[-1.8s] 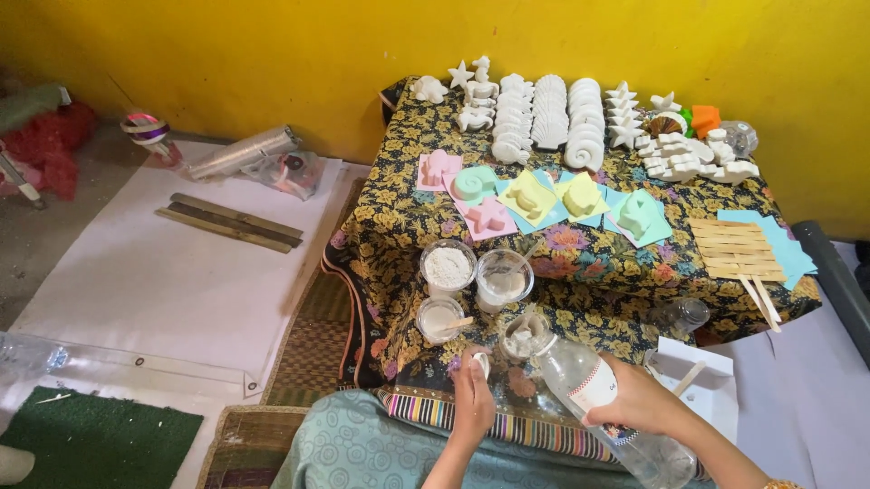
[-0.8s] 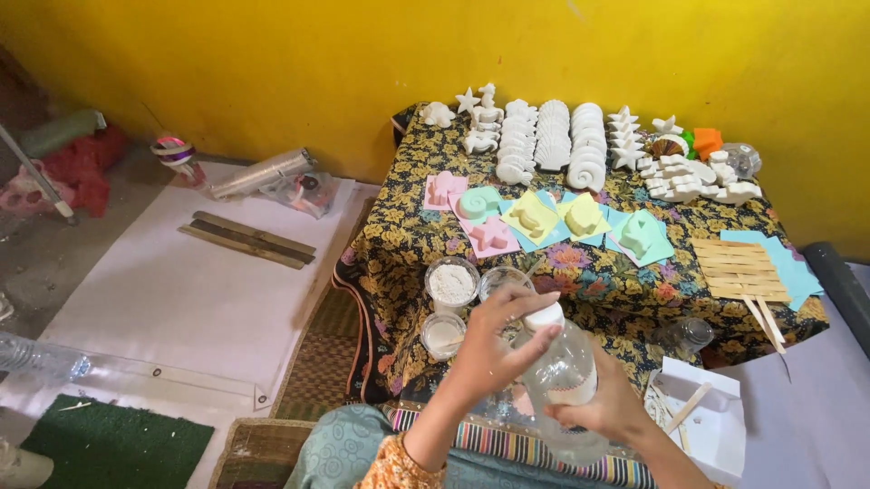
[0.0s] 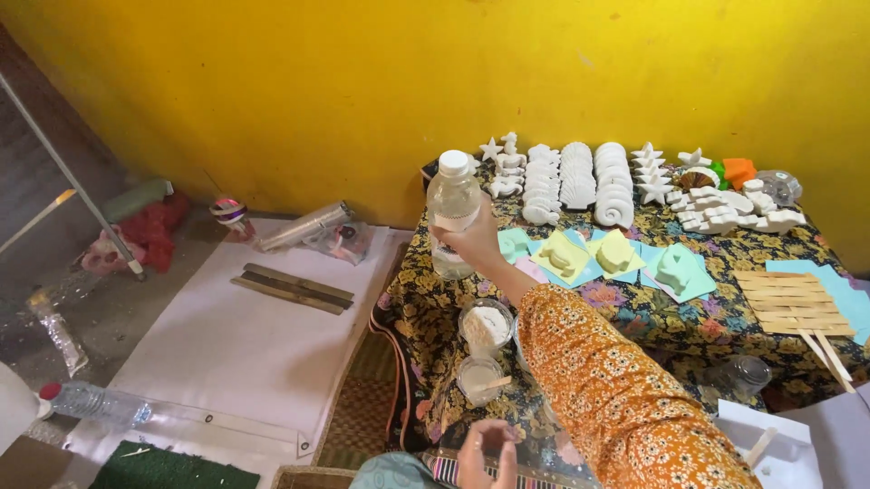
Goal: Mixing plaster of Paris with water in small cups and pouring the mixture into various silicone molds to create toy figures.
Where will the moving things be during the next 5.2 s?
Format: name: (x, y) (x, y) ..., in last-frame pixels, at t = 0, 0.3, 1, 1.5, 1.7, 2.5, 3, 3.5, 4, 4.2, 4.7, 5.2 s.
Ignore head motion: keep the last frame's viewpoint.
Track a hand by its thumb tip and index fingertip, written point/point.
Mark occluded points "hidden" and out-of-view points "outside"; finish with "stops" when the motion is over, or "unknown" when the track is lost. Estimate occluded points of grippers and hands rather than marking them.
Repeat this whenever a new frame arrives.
small plastic mixing cup: (563, 407) (563, 407) (583, 429) stops
small plaster-coated stirrer: hidden hidden (574, 421) (593, 428) (596, 437) (587, 429) (586, 425) (583, 428) (593, 427) (596, 426) (591, 438) (595, 425)
left hand: (509, 450)/(510, 430) (568, 446)/(539, 442) (595, 456)/(563, 413) (599, 456)/(576, 417) (591, 468)/(574, 413) (603, 455)/(582, 408) (590, 464)/(582, 411) (601, 459)/(589, 411) (597, 466)/(588, 413) (598, 460)/(585, 412) (590, 469)/(586, 405) (605, 468)/(585, 418)
right hand: (433, 230)/(465, 184) (440, 246)/(479, 194) (580, 424)/(581, 413) (610, 451)/(597, 441) (612, 452)/(602, 442) (604, 433)/(588, 432) (606, 448)/(589, 432) (599, 442)/(584, 432) (610, 436)/(597, 431) (614, 436)/(604, 432) (606, 442)/(587, 441) (614, 428)/(598, 431)

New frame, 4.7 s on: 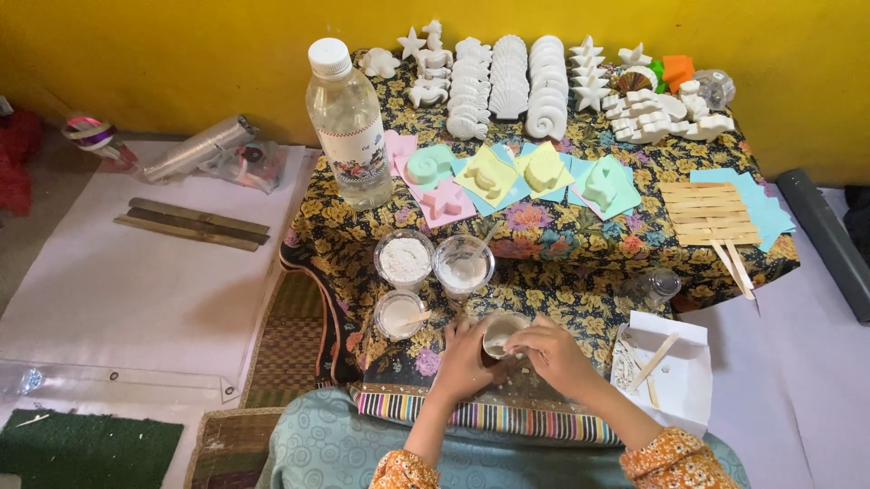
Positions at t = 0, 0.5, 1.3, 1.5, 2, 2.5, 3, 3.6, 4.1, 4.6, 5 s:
small plastic mixing cup: (503, 337) (503, 342) (506, 341) (507, 341) (510, 338) (509, 340) (528, 331) (534, 331) (531, 332) (527, 329) (519, 323)
small plaster-coated stirrer: (508, 348) (512, 335) (518, 338) (507, 335) (513, 331) (511, 333) (532, 324) (532, 325) (544, 331) (528, 322) (524, 320)
left hand: (509, 373)/(506, 316) (522, 371)/(506, 327) (518, 371)/(501, 312) (521, 370)/(501, 315) (520, 370)/(505, 315) (521, 369)/(505, 317) (535, 371)/(516, 326) (563, 360)/(526, 320) (545, 356)/(525, 322) (542, 350)/(520, 315) (543, 343)/(506, 302)
right hand: (523, 348)/(506, 350) (531, 335)/(516, 339) (542, 358)/(523, 344) (529, 350)/(508, 339) (528, 332)/(513, 336) (529, 333)/(507, 337) (552, 324)/(531, 324) (555, 322)/(539, 338) (565, 335)/(551, 338) (549, 324)/(531, 320) (418, 335)/(427, 308)

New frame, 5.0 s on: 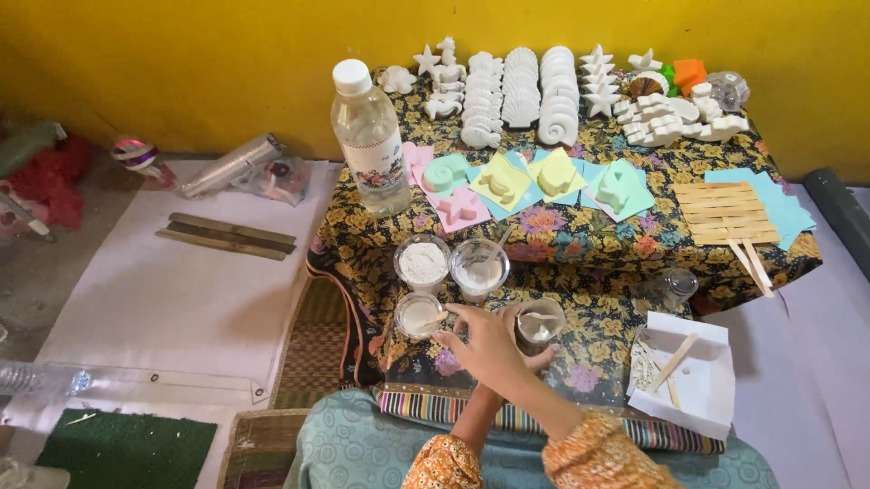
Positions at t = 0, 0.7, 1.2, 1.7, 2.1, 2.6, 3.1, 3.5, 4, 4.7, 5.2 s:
small plaster-coated stirrer: (541, 319) (541, 319) (540, 319) (540, 318) (540, 315) (539, 316) (538, 313) (530, 342) (534, 339) (531, 332) (536, 322)
wooden craft stick: (435, 318) (441, 316) (597, 332) (552, 325) (547, 322) (548, 318) (549, 318) (569, 323) (549, 331) (540, 316) (559, 324)
left hand: (562, 345)/(525, 305) (559, 337)/(516, 301) (548, 325)/(553, 318) (545, 311)/(551, 310) (543, 305)/(549, 307) (541, 306)/(548, 309) (544, 305)/(548, 308) (536, 354)/(546, 343) (529, 366)/(545, 358) (529, 343)/(538, 337) (533, 324)/(541, 309)
right hand: (440, 333)/(448, 309) (451, 304)/(442, 309) (645, 338)/(625, 331) (573, 331)/(548, 333) (561, 322)/(547, 325) (563, 321)/(548, 328) (569, 329)/(546, 334) (598, 332)/(587, 321) (567, 338)/(554, 328) (567, 335)/(551, 329) (584, 336)/(570, 322)

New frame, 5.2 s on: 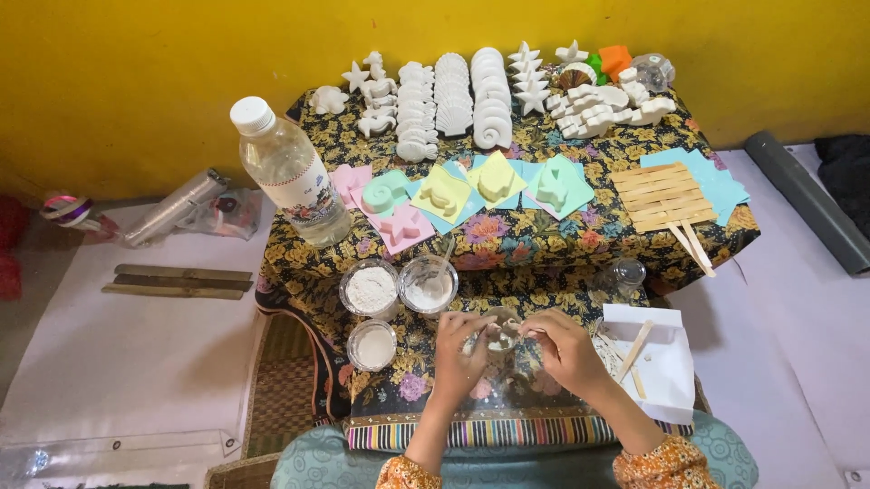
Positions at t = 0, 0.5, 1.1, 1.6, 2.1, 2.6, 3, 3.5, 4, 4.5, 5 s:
small plaster-coated stirrer: (493, 330) (501, 327) (501, 327) (502, 331) (503, 334) (507, 328) (515, 326) (506, 338) (505, 337) (517, 334) (511, 326)
wooden craft stick: (518, 327) (523, 322) (535, 348) (453, 328) (392, 354) stops
left hand: (488, 334)/(494, 318) (496, 367)/(469, 330) (524, 355)/(503, 318) (504, 339)/(502, 328) (525, 369)/(497, 318) (524, 367)/(498, 317) (527, 359)/(498, 315) (527, 360)/(504, 312) (529, 358)/(502, 312) (522, 357)/(510, 315) (524, 352)/(504, 312)
right hand: (539, 339)/(522, 328) (549, 324)/(533, 315) (574, 381)/(550, 379) (465, 336)/(448, 327) (498, 324)/(497, 292) (520, 328)/(509, 334) (528, 335)/(516, 331) (525, 337)/(504, 346) (520, 337)/(502, 344) (537, 328)/(518, 337) (525, 329)/(512, 331)

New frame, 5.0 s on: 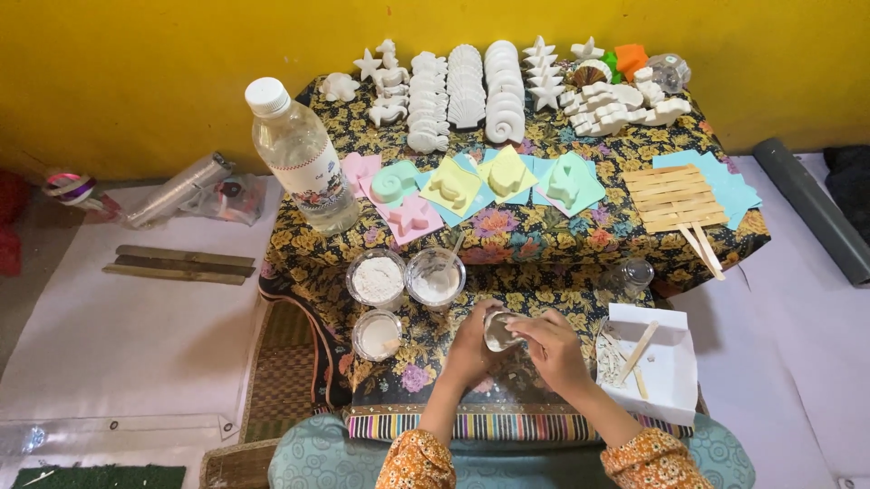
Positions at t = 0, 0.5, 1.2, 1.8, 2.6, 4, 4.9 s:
clear plastic water bottle: (300, 162) (300, 162) (300, 162) (300, 162) (371, 190) (600, 401) (597, 394)
white bottle cap: (266, 95) (266, 95) (266, 95) (266, 95) (382, 72) (466, 369) (476, 360)
small plastic mixing cup: (504, 330) (502, 322) (505, 326) (504, 326) (487, 325) (506, 317) (506, 317)
left hand: (520, 349)/(500, 308) (523, 349)/(500, 303) (520, 354)/(501, 299) (524, 356)/(498, 297) (526, 348)/(500, 300) (462, 347)/(481, 351) (462, 349)/(480, 341)
right hand: (521, 326)/(508, 327) (517, 325)/(501, 333) (538, 332)/(517, 337) (510, 320)/(505, 283) (342, 229)/(359, 138) (578, 414)/(581, 350) (570, 401)/(573, 351)

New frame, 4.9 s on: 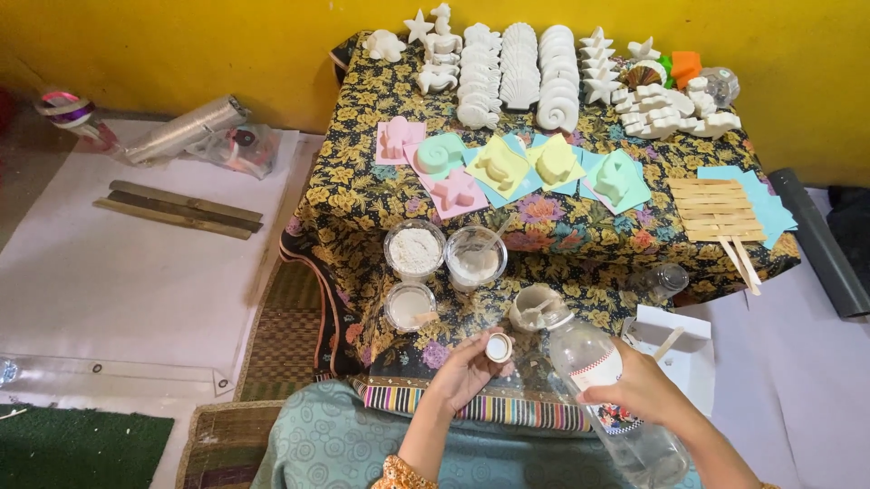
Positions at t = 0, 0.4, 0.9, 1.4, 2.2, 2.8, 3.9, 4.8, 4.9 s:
clear plastic water bottle: (612, 397) (605, 394) (592, 395) (467, 190) (359, 116) (352, 118) stops
white bottle cap: (499, 348) (495, 348) (592, 319) (482, 92) (345, 32) (331, 38) stops
small plastic mixing cup: (536, 308) (536, 308) (536, 308) (536, 308) (490, 370) (520, 319) (531, 325) stops
small plaster-coated stirrer: (537, 308) (537, 308) (537, 308) (537, 308) (533, 314) (529, 319) (537, 320) (532, 321) (538, 327)
left hand: (484, 335)/(501, 329) (482, 333)/(502, 329) (593, 327)/(610, 303) (399, 282)/(406, 250) (501, 386)/(499, 358) (539, 341)/(520, 305) (556, 356)/(534, 309) (549, 352)/(533, 313) (551, 351)/(531, 311)
right hand: (587, 401)/(592, 352) (584, 399)/(591, 348) (578, 412)/(585, 339) (430, 232)/(473, 135) (368, 162)/(410, 87) (537, 326)/(532, 324) (553, 328)/(543, 337) (555, 322)/(539, 332) (566, 322)/(548, 335)

